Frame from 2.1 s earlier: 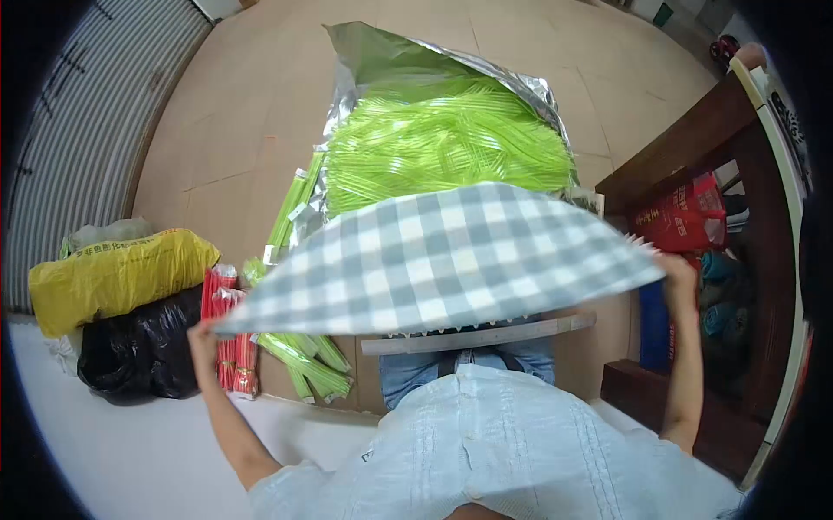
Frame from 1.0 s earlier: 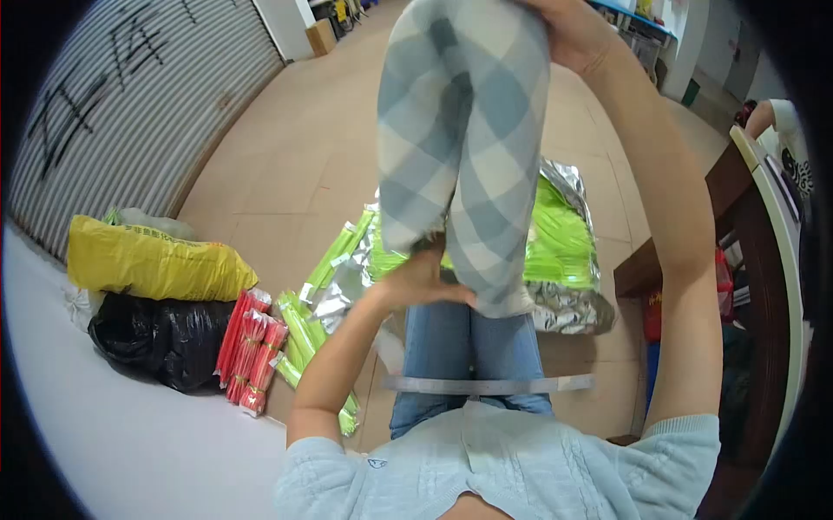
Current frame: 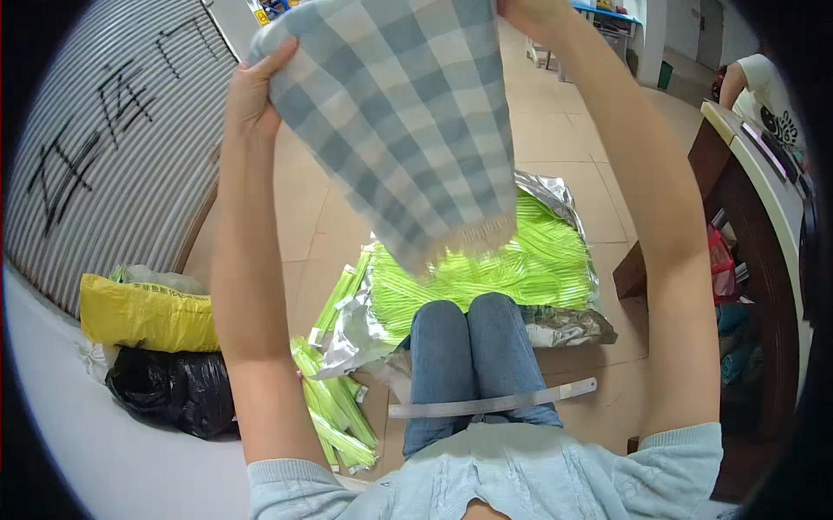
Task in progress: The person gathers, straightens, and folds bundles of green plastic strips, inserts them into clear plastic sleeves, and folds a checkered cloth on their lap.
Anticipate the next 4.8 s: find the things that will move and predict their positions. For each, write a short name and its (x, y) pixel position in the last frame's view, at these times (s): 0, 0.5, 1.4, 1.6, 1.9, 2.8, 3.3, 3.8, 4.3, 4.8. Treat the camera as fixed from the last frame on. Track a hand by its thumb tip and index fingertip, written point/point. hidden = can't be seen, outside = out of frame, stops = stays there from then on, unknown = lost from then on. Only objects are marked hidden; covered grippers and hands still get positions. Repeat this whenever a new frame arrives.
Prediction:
blue and white checkered cloth: (410, 117) (458, 393) (458, 325) (457, 338) (453, 355) (477, 396) (476, 371) stops
long metal ruler: (495, 404) (495, 404) (495, 404) (490, 411) (603, 253) (410, 283) (456, 376) hidden hidden hidden
bundle of green plastic strips: hidden hidden hidden hidden hidden hidden hidden (427, 285) (418, 277) (409, 216)
left hand: (293, 44)/(293, 38) (396, 469)/(395, 445) (425, 335)/(420, 331) (431, 360)/(426, 352) (452, 395)/(451, 390) (408, 379)/(398, 357) (386, 298)/(385, 297) (420, 298)/(412, 309) (401, 287)/(405, 285) (394, 219)/(406, 213)
right hand: outside (580, 457)/(575, 451) (475, 374)/(465, 351) (482, 421)/(483, 408) (608, 332)/(611, 323) (454, 311)/(457, 314) (470, 368)/(460, 356) (424, 268)/(428, 255) (417, 269)/(421, 265) (411, 213)/(413, 211)

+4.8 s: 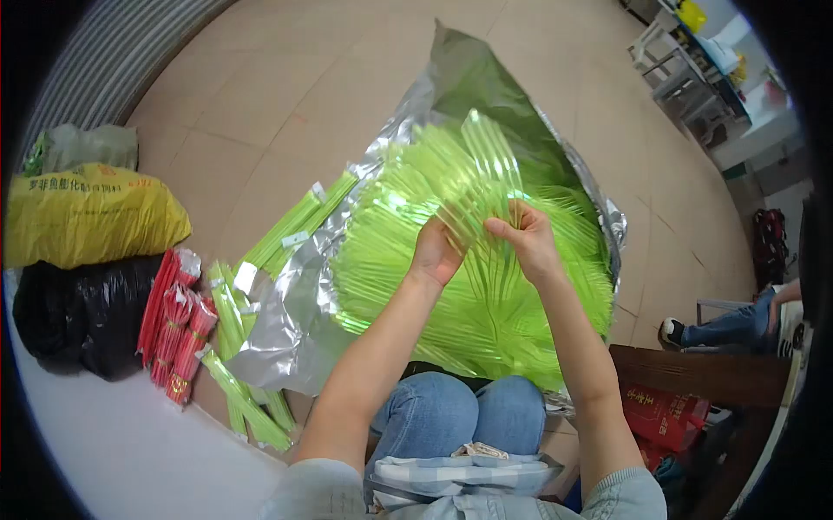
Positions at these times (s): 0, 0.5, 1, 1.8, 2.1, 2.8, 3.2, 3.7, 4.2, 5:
bundle of green plastic strips: (475, 214) (648, 300) (633, 472) hidden hidden hidden hidden hidden hidden hidden
left hand: (441, 200)/(466, 197) (712, 172)/(665, 110) unknown
right hand: (489, 223)/(490, 214) (731, 290)/(718, 292) (603, 437)/(585, 422) unknown

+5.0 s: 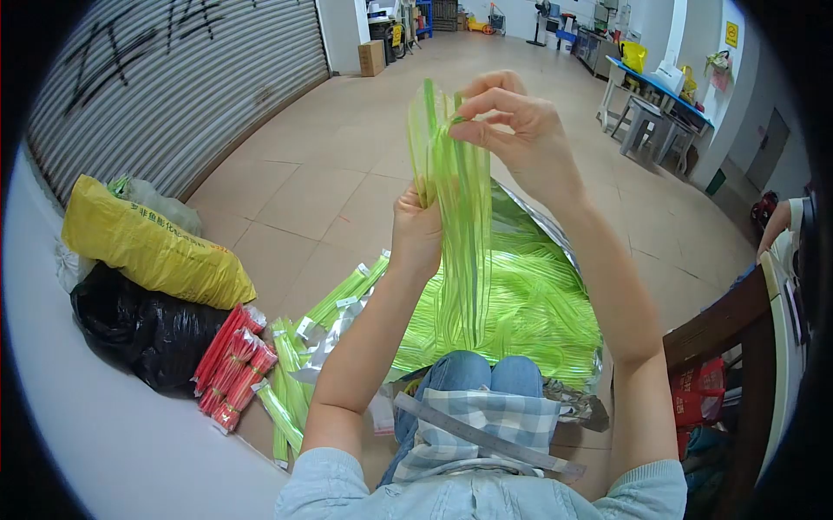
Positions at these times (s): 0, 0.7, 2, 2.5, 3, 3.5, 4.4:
bundle of green plastic strips: (459, 211) (452, 214) (437, 195) (409, 189) (393, 201) (331, 289) (403, 264)
left hand: (456, 182)/(458, 176) (415, 174)/(438, 168) (440, 144)/(469, 143) (400, 105)/(423, 102) (389, 145)/(398, 130) (273, 240)/(279, 227) (404, 253)/(422, 252)
right hand: (457, 131)/(456, 115) (463, 131)/(458, 122) (431, 77)/(436, 58) (439, 223)/(443, 217) (446, 235)/(440, 208) (457, 350)/(459, 340) (407, 277)/(406, 286)

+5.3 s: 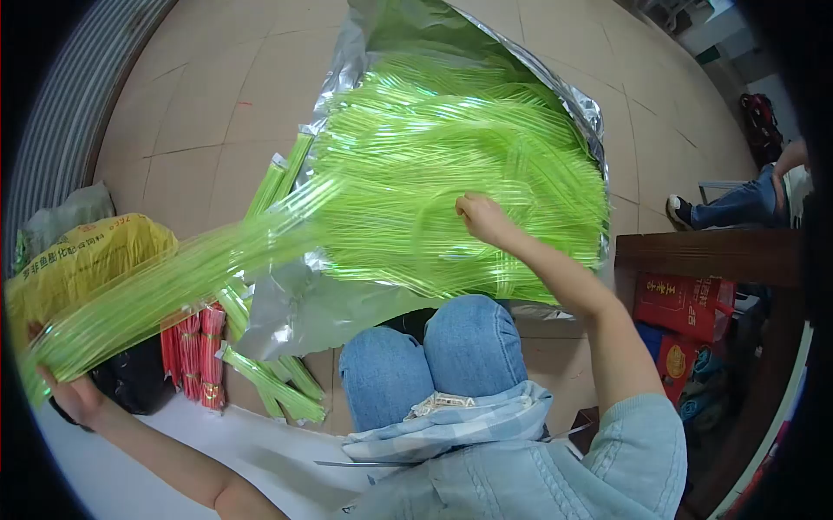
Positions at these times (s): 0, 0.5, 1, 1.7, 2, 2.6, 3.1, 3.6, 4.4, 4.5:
bundle of green plastic strips: (169, 283) (200, 274) (219, 285) (297, 87) (305, 91) (162, 236) (194, 237) (258, 208) (325, 162) (318, 169)
left hand: (43, 356)/(33, 326) (117, 269)/(129, 228) (138, 274)/(152, 240) (291, 68)/(344, 52) (315, 63)/(407, 68) (35, 270)/(35, 230) (122, 222)/(140, 183) (231, 188)/(260, 164) (324, 148)/(366, 126) (323, 155)/(365, 133)
right hand: (458, 213)/(464, 210) (421, 229)/(407, 221) (467, 265)/(462, 261) (401, 92)/(409, 74) (272, 18)/(290, 10) (437, 248)/(443, 225) (538, 157)/(541, 144) (518, 182)/(517, 176) (369, 216)/(365, 218) (361, 211)/(359, 218)

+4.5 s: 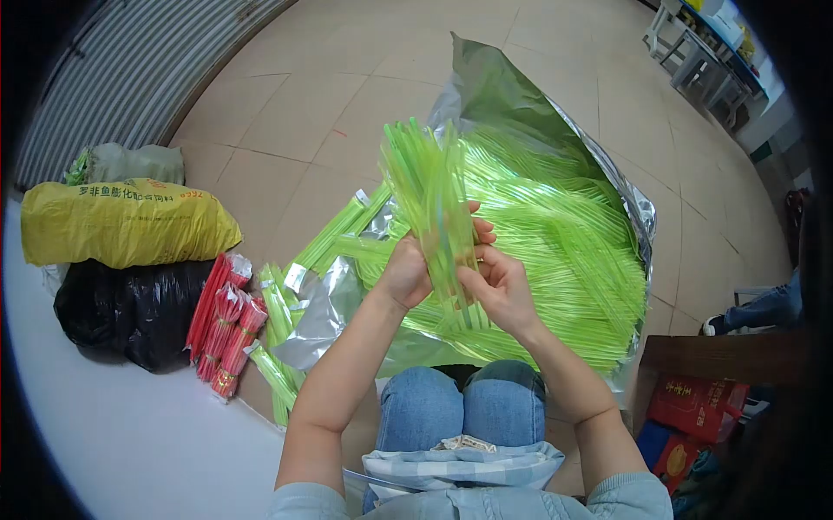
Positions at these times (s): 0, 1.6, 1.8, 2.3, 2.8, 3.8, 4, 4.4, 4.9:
bundle of green plastic strips: (435, 224) (250, 230) (272, 227) (317, 265) (349, 277) (494, 399) (446, 379) (469, 412) (444, 403)
left hand: (445, 215)/(475, 206) (139, 213)/(149, 179) (209, 202)/(235, 166) (275, 240)/(297, 211) (336, 261)/(358, 247) (528, 375)/(611, 290) (438, 396)/(549, 313) (410, 496)/(565, 352) (510, 449)/(550, 342)
right hand: (460, 266)/(455, 271) (491, 337)/(492, 315) (461, 319)/(457, 310) (472, 320)/(469, 314) (530, 215)/(526, 197) (540, 423)/(512, 411) (510, 413)/(488, 419) (519, 417)/(500, 427) (502, 420)/(489, 420)

